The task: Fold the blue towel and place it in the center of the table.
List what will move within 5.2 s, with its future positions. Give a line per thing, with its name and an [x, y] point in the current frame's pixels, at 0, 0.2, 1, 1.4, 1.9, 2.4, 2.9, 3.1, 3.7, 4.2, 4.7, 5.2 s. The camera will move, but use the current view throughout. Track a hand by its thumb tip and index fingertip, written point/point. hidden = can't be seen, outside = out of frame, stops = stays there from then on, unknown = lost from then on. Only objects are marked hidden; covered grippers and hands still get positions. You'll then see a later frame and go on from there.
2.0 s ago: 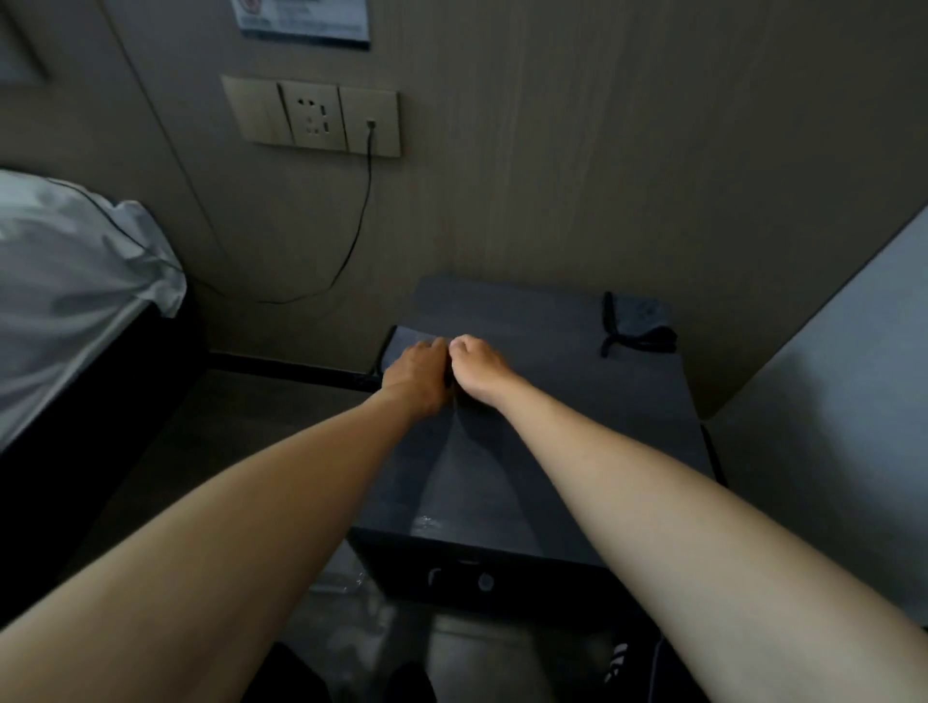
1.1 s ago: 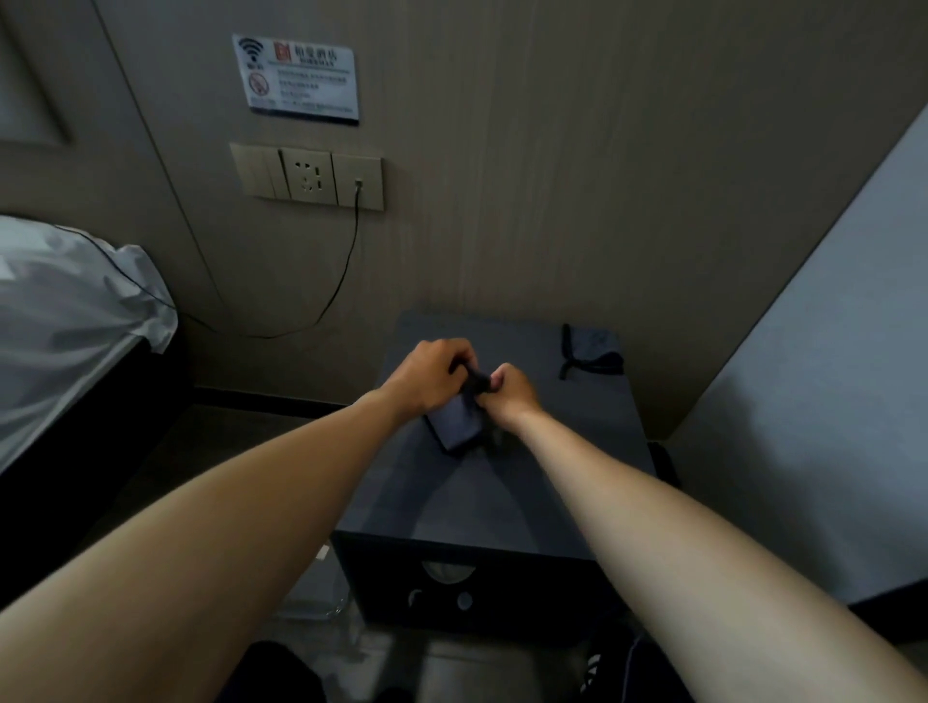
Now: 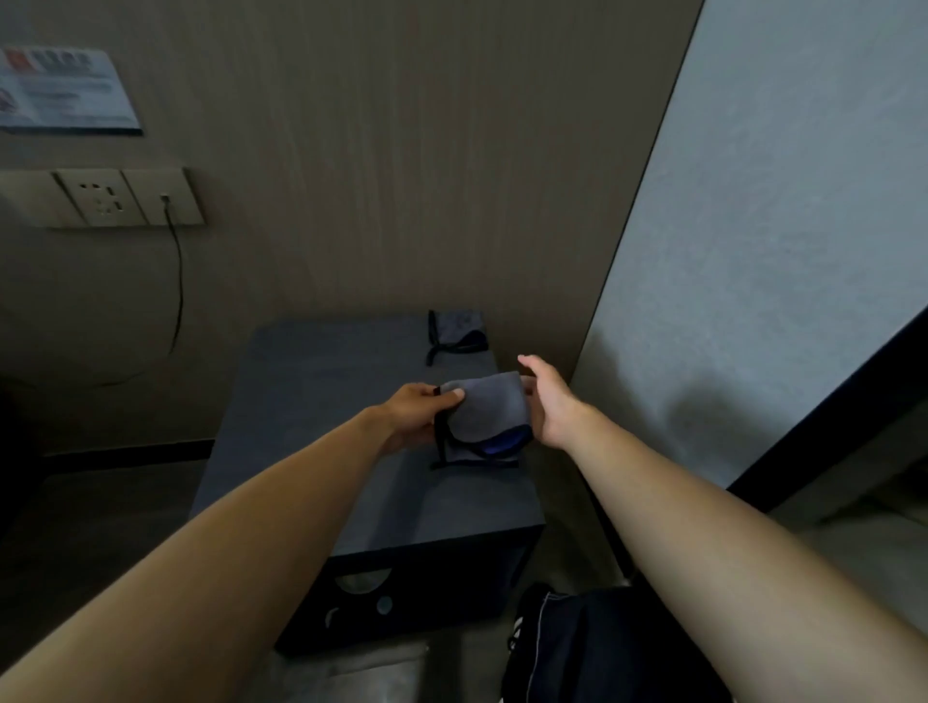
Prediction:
blue and gray towel with black trim: [483, 417] [475, 431] [466, 454] [465, 459] [466, 425] [470, 376] [479, 410] [487, 446] [435, 515] [256, 539] [209, 519] [309, 473]
left hand: [461, 392]/[459, 406] [451, 416]/[446, 407] [447, 441]/[435, 410] [471, 466]/[465, 424] [465, 423]/[458, 391] [469, 376]/[461, 351] [477, 410]/[470, 379] [485, 450]/[476, 413] [429, 530]/[423, 481] [253, 544]/[248, 497] [205, 522]/[199, 481] [307, 472]/[298, 435]
right hand: [511, 365]/[495, 385] [499, 400]/[492, 394] [476, 430]/[498, 427] [475, 458]/[477, 416] [473, 417]/[480, 384] [473, 373]/[483, 344] [480, 407]/[493, 373] [490, 445]/[502, 407] [433, 519]/[451, 469] [259, 533]/[283, 476] [209, 514]/[233, 461] [310, 465]/[329, 422]

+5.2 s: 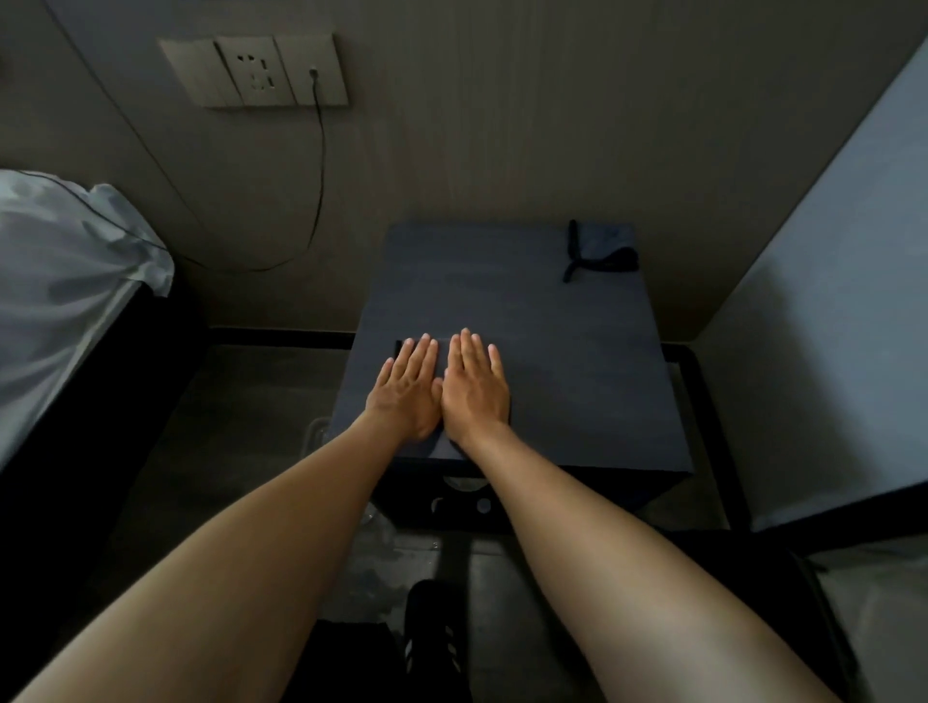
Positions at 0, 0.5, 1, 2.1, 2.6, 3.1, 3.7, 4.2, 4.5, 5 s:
blue and gray towel with black trim: [439, 378] [571, 364] [635, 348] [417, 321] [386, 305] [467, 276] [535, 261] [491, 246] [419, 249] [400, 255]
left hand: [439, 377]/[430, 340] [568, 363]/[559, 326] [633, 348]/[621, 311] [411, 318]/[404, 289] [384, 302]/[376, 275] [466, 270]/[457, 245] [531, 255]/[522, 230] [486, 239]/[481, 218] [415, 240]/[409, 220] [395, 248]/[385, 226]
right hand: [442, 371]/[461, 331] [575, 359]/[594, 324] [642, 348]/[657, 315] [423, 310]/[434, 279] [392, 294]/[403, 264] [472, 266]/[483, 241] [537, 252]/[551, 227] [496, 237]/[507, 218] [424, 237]/[434, 216] [403, 243]/[413, 221]

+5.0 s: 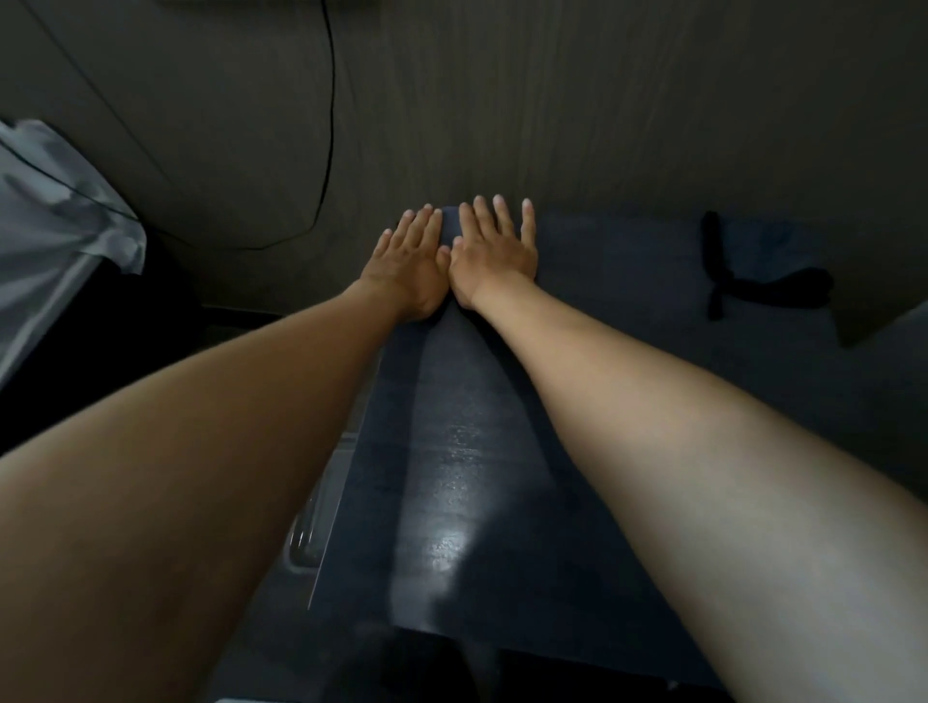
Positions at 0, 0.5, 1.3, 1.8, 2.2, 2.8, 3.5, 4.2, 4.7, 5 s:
blue and gray towel with black trim: [448, 254] [419, 377] [405, 592] [680, 618] [855, 643] [824, 508] [782, 360] [718, 444] [638, 393] [642, 339]
left hand: [443, 245]/[430, 209] [412, 374]/[399, 324] [400, 600]/[380, 516] [685, 623]/[660, 527] [865, 655]/[831, 549] [836, 506]/[811, 430] [787, 352]/[770, 297] [719, 441]/[700, 376] [638, 383]/[622, 326] [641, 330]/[625, 279]
right hand: [455, 238]/[471, 202] [430, 360]/[448, 308] [414, 580]/[442, 498] [703, 610]/[732, 529] [882, 643]/[919, 566] [851, 496]/[872, 435] [803, 345]/[819, 300] [745, 429]/[763, 373] [656, 370]/[677, 318] [657, 315]/[684, 267]

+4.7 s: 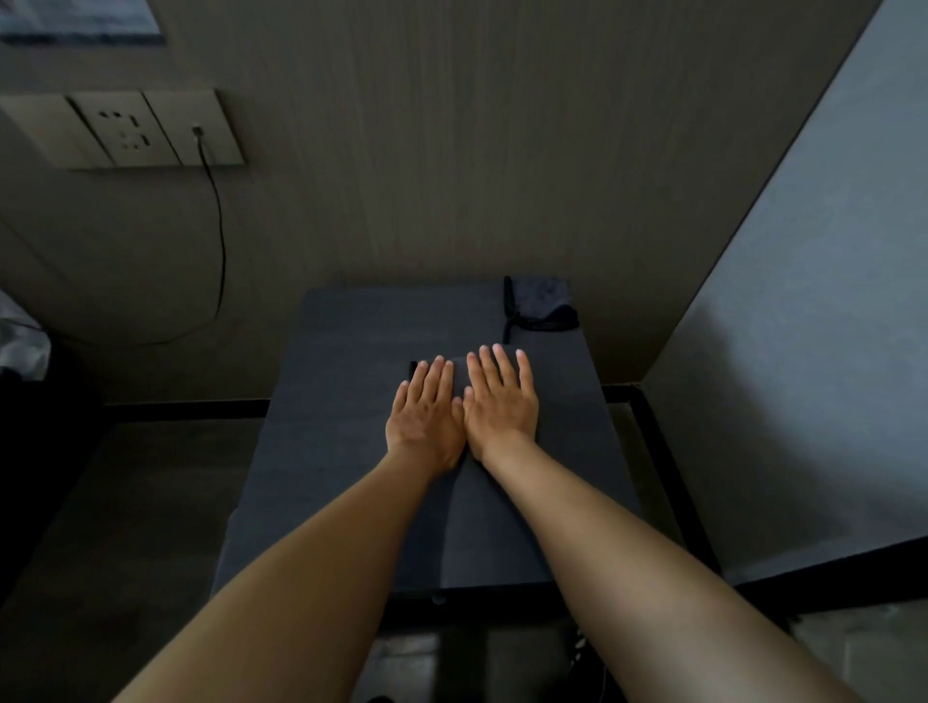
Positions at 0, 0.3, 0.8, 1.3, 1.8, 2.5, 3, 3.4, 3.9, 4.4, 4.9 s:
blue and gray towel with black trim: [460, 401] [464, 365] [468, 318] [472, 307] [467, 365] [498, 495] [506, 536] [508, 555] [505, 607] [468, 657] [468, 597]
left hand: [455, 394]/[443, 357] [459, 358]/[447, 326] [469, 344]/[457, 287] [467, 331]/[462, 282] [464, 393]/[457, 339] [499, 541]/[494, 471] [505, 598]/[505, 516] [482, 626]/[504, 534] [468, 619]/[482, 579] [467, 592]/[419, 595] [393, 606]/[395, 592]
right hand: [466, 383]/[478, 346] [467, 346]/[482, 312] [466, 308]/[466, 302] [475, 302]/[479, 297] [472, 369]/[477, 344] [506, 523]/[507, 468] [512, 583]/[515, 513] [521, 605]/[516, 536] [522, 620]/[520, 588] [471, 580]/[491, 584] [453, 543]/[509, 504]

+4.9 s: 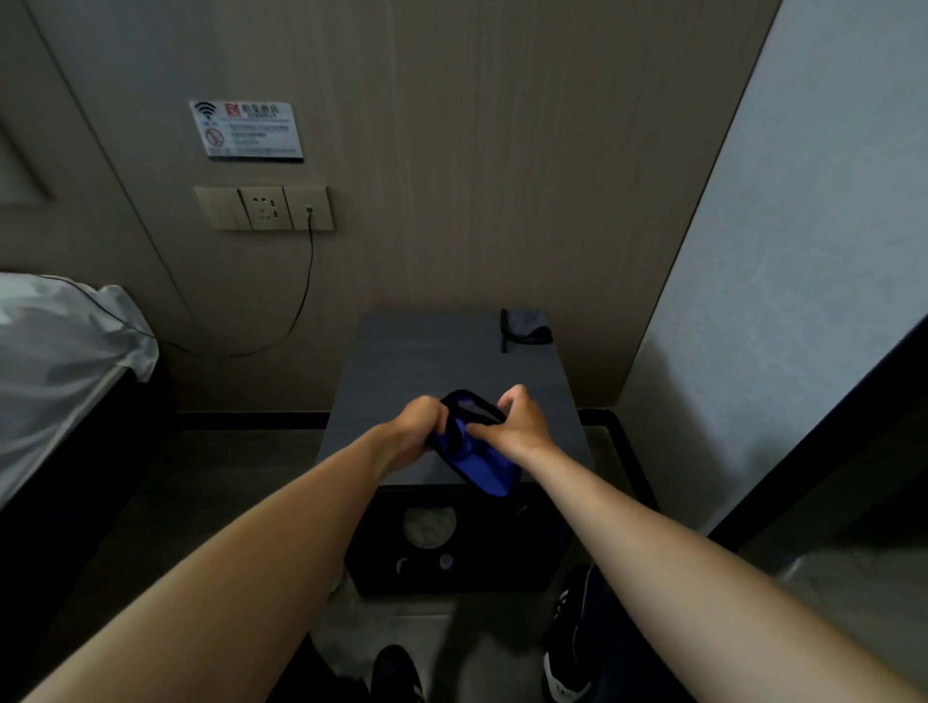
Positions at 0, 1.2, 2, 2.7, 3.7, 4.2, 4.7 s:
blue and gray towel with black trim: [474, 445] [462, 447] [463, 444] [453, 433] [458, 431] [463, 434] [472, 414]
left hand: [437, 435]/[440, 422] [403, 441]/[418, 421] [414, 434]/[411, 414] [441, 395]/[420, 401] [441, 389]/[447, 405] [445, 432]/[439, 407] [457, 389]/[440, 405]
right hand: [466, 427]/[498, 410] [532, 374]/[531, 386] [527, 412]/[547, 367] [496, 432]/[497, 415] [467, 406]/[462, 394] [487, 417]/[484, 395] [493, 378]/[491, 385]

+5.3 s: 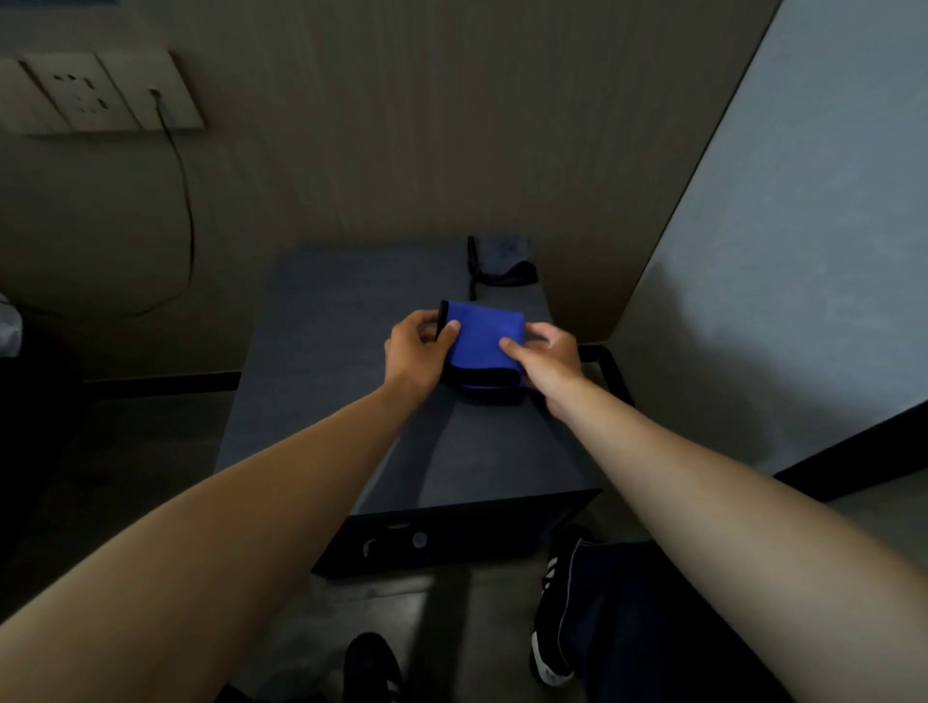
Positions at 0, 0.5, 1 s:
blue and gray towel with black trim: [483, 345] [509, 307] [507, 311]
left hand: [456, 321]/[443, 318] [489, 299]/[469, 283] [506, 322]/[496, 305]
right hand: [500, 344]/[512, 333] [532, 297]/[540, 291] [518, 321]/[522, 307]

